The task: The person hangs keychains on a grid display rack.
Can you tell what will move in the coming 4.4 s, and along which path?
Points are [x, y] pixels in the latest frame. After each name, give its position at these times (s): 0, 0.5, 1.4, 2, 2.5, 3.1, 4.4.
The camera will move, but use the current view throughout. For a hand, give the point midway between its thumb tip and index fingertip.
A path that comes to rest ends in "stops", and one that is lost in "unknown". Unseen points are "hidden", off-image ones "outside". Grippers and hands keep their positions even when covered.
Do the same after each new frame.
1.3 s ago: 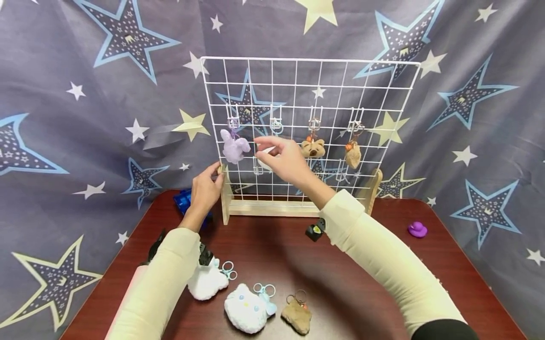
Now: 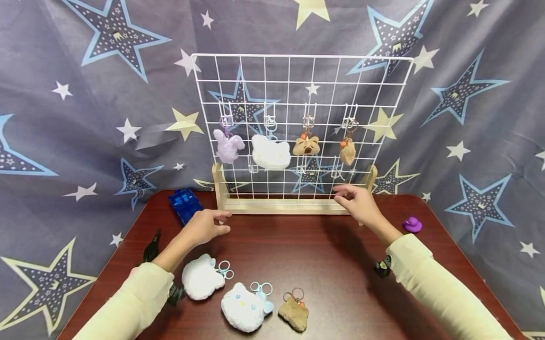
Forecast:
white plush cat keychain: [202, 278] [202, 278] [202, 278] [202, 278] [204, 282] [204, 282] [218, 266]
left hand: [226, 220] [225, 239] [222, 256] [220, 264] [220, 264] [218, 265] [227, 238]
right hand: [327, 193] [354, 197] [361, 197] stops

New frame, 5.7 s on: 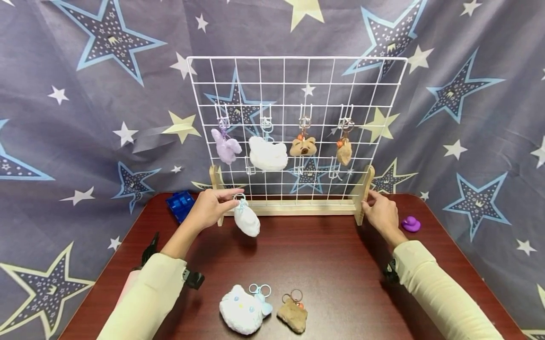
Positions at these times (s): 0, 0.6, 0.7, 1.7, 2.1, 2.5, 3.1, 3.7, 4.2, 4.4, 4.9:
white plush cat keychain: [247, 220] [251, 206] [248, 205] [251, 195] stops
left hand: [237, 196] [242, 180] [243, 177] [237, 177] [235, 190] [244, 213] [263, 262] [264, 283] [263, 289] stops

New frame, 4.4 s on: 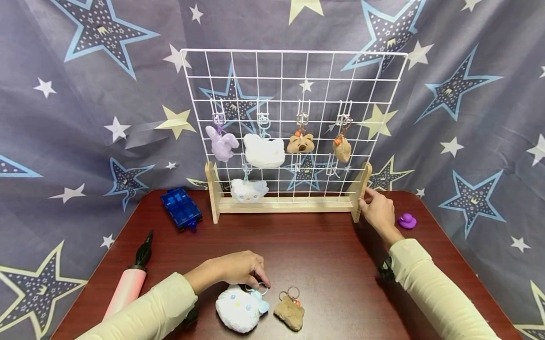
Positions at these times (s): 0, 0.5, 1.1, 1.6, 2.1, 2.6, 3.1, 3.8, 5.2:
white plush cat keychain with blue bow: [239, 309] [239, 309] [239, 310] [239, 309] [239, 310] [239, 310] [240, 309] [241, 307] [273, 246]
left hand: [259, 287] [258, 286] [257, 285] [255, 284] [254, 282] [251, 280] [252, 275] [256, 269] [268, 224]

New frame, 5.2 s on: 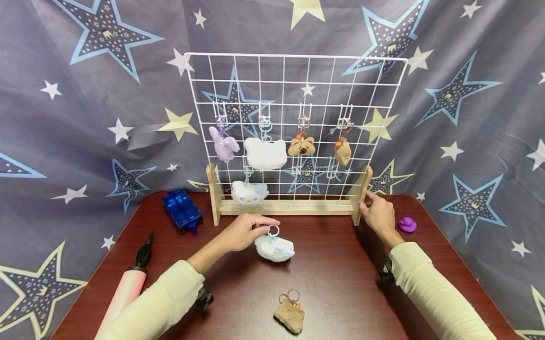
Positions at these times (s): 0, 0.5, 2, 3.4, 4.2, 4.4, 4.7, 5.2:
white plush cat keychain with blue bow: [274, 247] [277, 232] [293, 202] [296, 197] stops
left hand: [269, 226] [275, 208] [291, 174] [282, 187] [290, 242] [291, 260] [293, 281] [292, 292]

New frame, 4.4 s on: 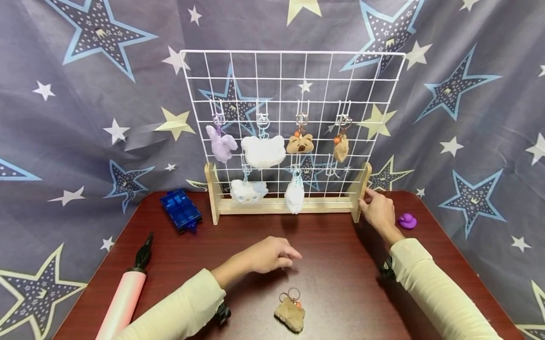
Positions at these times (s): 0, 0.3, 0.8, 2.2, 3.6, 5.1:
brown plush keychain: [290, 314] [290, 314] [290, 314] [291, 313] [301, 269] [329, 218]
left hand: [291, 259] [293, 280] [292, 290] [289, 283] [306, 247] [331, 195]

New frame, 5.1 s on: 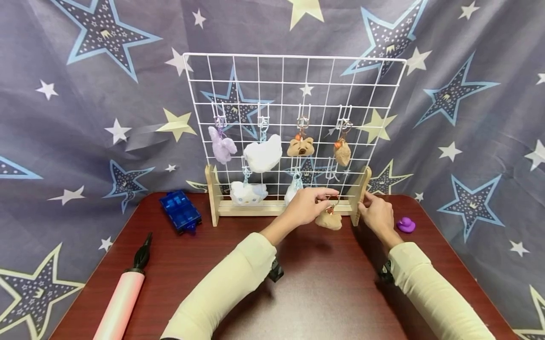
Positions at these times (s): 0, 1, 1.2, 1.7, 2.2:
brown plush keychain: [329, 220] [336, 203] [333, 203] [332, 196] [328, 194]
left hand: [331, 197] [332, 182] [331, 181] [328, 181] [318, 183]

